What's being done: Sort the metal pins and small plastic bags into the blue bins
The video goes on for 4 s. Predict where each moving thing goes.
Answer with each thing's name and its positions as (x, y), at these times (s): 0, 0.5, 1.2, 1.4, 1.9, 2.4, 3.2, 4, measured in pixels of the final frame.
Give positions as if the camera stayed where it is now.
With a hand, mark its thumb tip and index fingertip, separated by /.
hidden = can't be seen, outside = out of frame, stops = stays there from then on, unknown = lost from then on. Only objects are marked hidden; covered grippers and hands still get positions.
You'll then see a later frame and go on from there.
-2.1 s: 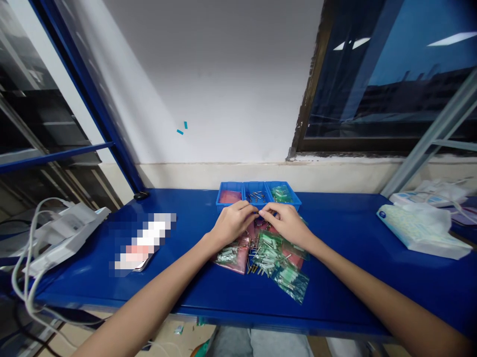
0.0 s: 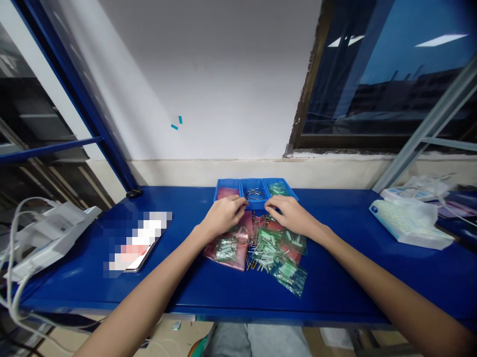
left hand: (244, 206)/(248, 207) (246, 212)/(251, 213) (251, 214)/(252, 215) (257, 217)/(255, 217) (253, 207)/(256, 209) (253, 211)/(257, 207) (255, 206)/(253, 204) (257, 206)/(254, 206)
right hand: (267, 206)/(263, 211) (261, 219)/(257, 224) (261, 214)/(259, 215) (260, 212)/(260, 212) (259, 209)/(259, 212) (256, 212)/(256, 218) stops

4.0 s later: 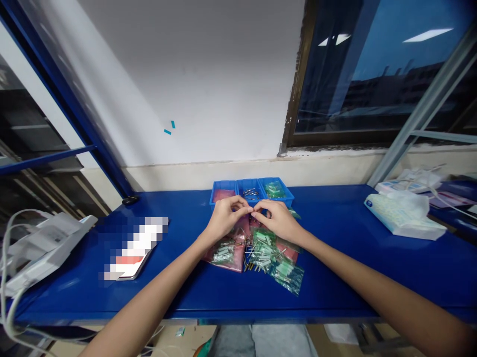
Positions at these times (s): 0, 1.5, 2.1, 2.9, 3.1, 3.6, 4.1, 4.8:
pink plastic bag of small parts: (226, 254) (225, 256) (227, 258) (215, 222) (204, 218) (224, 212) (248, 204) (250, 202)
left hand: (253, 207)/(250, 206) (214, 250)/(221, 241) (222, 269)/(226, 253) (201, 213)/(206, 213) (191, 211)/(195, 210) (213, 197)/(215, 195) (243, 190)/(246, 191) (241, 195)/(246, 189)
right hand: (255, 212)/(255, 217) (234, 261)/(231, 253) (238, 245)/(233, 239) (238, 241)/(236, 235) (234, 276)/(227, 268) (235, 254)/(227, 252) (258, 202)/(260, 192) (259, 199)/(261, 191)

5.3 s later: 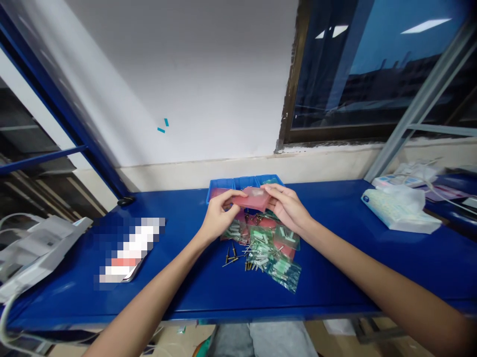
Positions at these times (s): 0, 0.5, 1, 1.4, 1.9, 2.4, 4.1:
pink plastic bag of small parts: (251, 199) (244, 194) (251, 195) (248, 194) (258, 197) (254, 193) (220, 191)
left hand: (239, 205)/(248, 197) (238, 195)/(235, 186) (244, 209)/(251, 196) (243, 204)/(250, 195) (225, 196)/(223, 203) (225, 194)/(225, 195) (214, 189)/(216, 186)
right hand: (266, 188)/(264, 189) (256, 199)/(258, 202) (260, 196)/(258, 194) (258, 200)/(257, 199) (265, 193)/(263, 188) (257, 191)/(257, 187) (225, 189)/(222, 187)

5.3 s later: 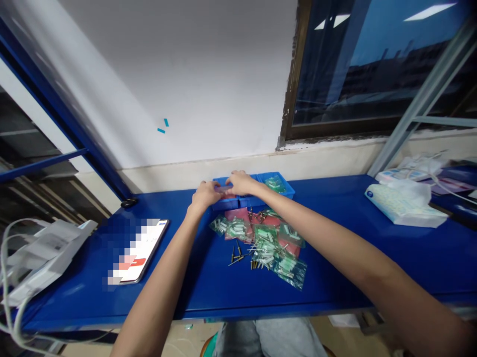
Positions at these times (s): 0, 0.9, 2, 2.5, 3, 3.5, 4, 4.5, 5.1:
small metal pin: hidden hidden hidden hidden hidden hidden hidden (255, 210) (255, 199)
left hand: (223, 193)/(219, 185) (241, 199)/(245, 199) (241, 198)/(245, 199) (241, 198)/(245, 200) (247, 206)/(257, 208) (245, 212)/(251, 215) (250, 213)/(251, 216) (248, 212)/(252, 213) (252, 205)/(258, 196)
right hand: (228, 193)/(227, 185) (268, 195)/(263, 194) (268, 198)/(262, 194) (270, 198)/(262, 194) (267, 198)/(262, 198) (263, 213)/(261, 216) (264, 212)/(262, 215) (262, 210)/(260, 217) (259, 206)/(257, 204)

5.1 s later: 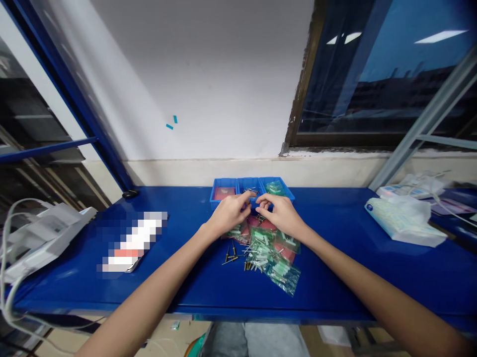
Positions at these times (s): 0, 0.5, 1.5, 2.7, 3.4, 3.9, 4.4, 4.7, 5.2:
green plastic bag of small parts: hidden hidden hidden hidden (276, 216) (276, 216) (274, 215) (269, 208) (259, 203)
small metal pin: (254, 201) (258, 204) (258, 203) (247, 192) hidden hidden hidden hidden hidden
left hand: (251, 207)/(258, 199) (255, 207)/(259, 206) (253, 205)/(257, 202) (236, 192)/(241, 185) (251, 213)/(255, 213) (250, 212)/(252, 213) (251, 212)/(254, 212) (255, 211)/(257, 203) (250, 206)/(256, 200)
right hand: (258, 209)/(256, 207) (260, 205)/(258, 210) (259, 205)/(261, 212) (253, 190)/(251, 189) (277, 217)/(276, 211) (282, 216)/(278, 216) (279, 211)/(272, 215) (271, 199)/(268, 197) (269, 202)/(263, 196)

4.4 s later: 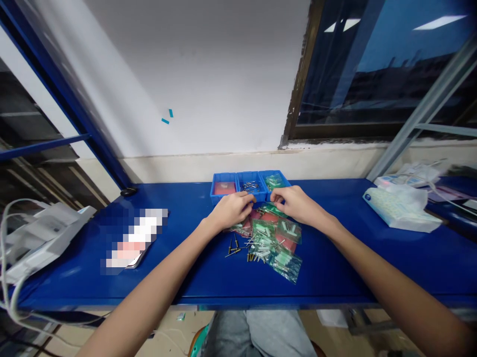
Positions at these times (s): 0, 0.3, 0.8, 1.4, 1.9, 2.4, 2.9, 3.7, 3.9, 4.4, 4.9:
green plastic bag of small parts: (274, 207) (269, 201) (259, 195) (259, 196) (256, 191) (275, 180) stops
left hand: (251, 205)/(254, 205) (255, 204)/(256, 196) (250, 199)/(256, 193) (250, 198)/(259, 192) (251, 195)/(255, 190) (266, 180)/(267, 182) (265, 179)/(270, 178) (245, 206)/(249, 207) (247, 217)/(250, 212) (239, 234)/(245, 215) (261, 262)/(257, 224)
right hand: (279, 203)/(272, 207) (271, 191)/(267, 190) (269, 194)/(262, 189) (261, 195)/(263, 192) (258, 199)/(259, 196) (278, 176)/(279, 171) (275, 184)/(274, 183) (259, 212)/(256, 219) (260, 212)/(257, 218) (266, 234)/(256, 225) (276, 255)/(265, 231)

